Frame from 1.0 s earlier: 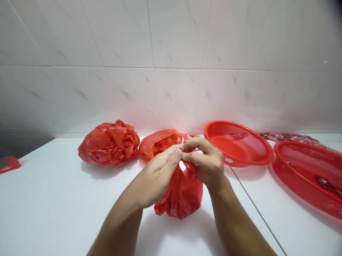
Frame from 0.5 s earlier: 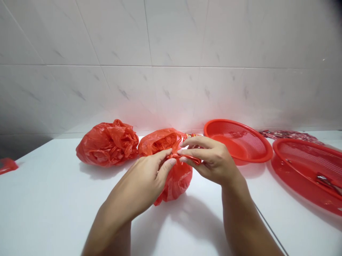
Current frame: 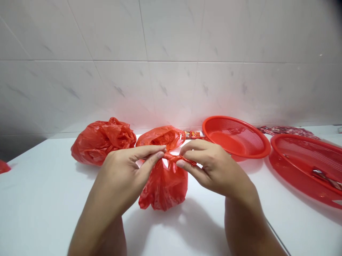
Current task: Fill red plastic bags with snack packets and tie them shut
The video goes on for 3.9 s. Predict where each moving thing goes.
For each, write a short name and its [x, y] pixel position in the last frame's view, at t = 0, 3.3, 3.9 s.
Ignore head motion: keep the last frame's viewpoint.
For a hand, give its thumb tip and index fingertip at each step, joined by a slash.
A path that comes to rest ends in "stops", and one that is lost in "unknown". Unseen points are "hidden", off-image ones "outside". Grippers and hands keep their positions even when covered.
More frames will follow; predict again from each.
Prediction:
left hand: [160, 154]/[162, 152] [133, 231]/[135, 206] [169, 157]/[165, 153]
right hand: [179, 162]/[184, 170] [187, 152]/[186, 156] [180, 155]/[177, 153]

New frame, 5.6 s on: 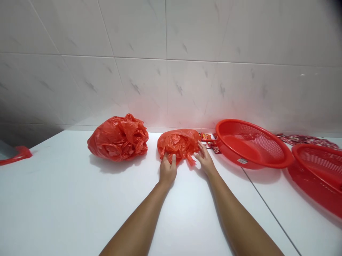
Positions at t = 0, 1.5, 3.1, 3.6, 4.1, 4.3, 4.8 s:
empty red plastic bag: [179, 149] [206, 164] [200, 160] [198, 154] [204, 162] [205, 170] [202, 159]
left hand: [173, 155]/[174, 152] [201, 170]/[206, 170] [195, 165]/[201, 168] [183, 154]/[184, 155] unknown
right hand: [194, 155]/[197, 143] [220, 156]/[209, 152] [207, 170]/[211, 176] [245, 155]/[236, 157] [232, 159]/[232, 149] [215, 167]/[218, 151] [228, 161]/[224, 157]

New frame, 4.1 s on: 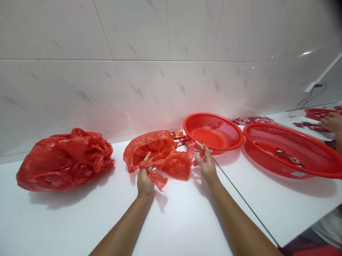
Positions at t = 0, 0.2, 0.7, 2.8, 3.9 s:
empty red plastic bag: [172, 165] [175, 172] [171, 162] [191, 177] [183, 191]
right hand: [196, 155]/[196, 145] [184, 167]/[185, 149] [194, 157]/[192, 154] [209, 151]/[201, 147] [169, 192]/[177, 168]

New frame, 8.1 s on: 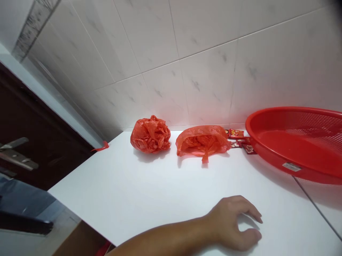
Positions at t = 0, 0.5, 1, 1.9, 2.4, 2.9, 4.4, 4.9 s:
thin red plastic bag: hidden hidden hidden [199, 142] [212, 155] [210, 194] [209, 165] [210, 175]
left hand: [262, 242]/[264, 226] [264, 249]/[267, 234] [220, 180]/[222, 170] [201, 157]/[204, 160] [250, 248]/[258, 243] outside/[266, 247] [182, 156]/[180, 154] [197, 168]/[197, 161]

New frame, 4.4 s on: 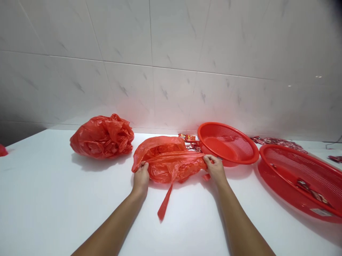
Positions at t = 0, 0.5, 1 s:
thin red plastic bag: [174, 168] [176, 175] [180, 176]
left hand: [149, 162]/[147, 160] [164, 171]/[164, 165] [172, 176]/[166, 180]
right hand: [204, 156]/[201, 159] [201, 160]/[198, 157] [195, 170]/[198, 162]

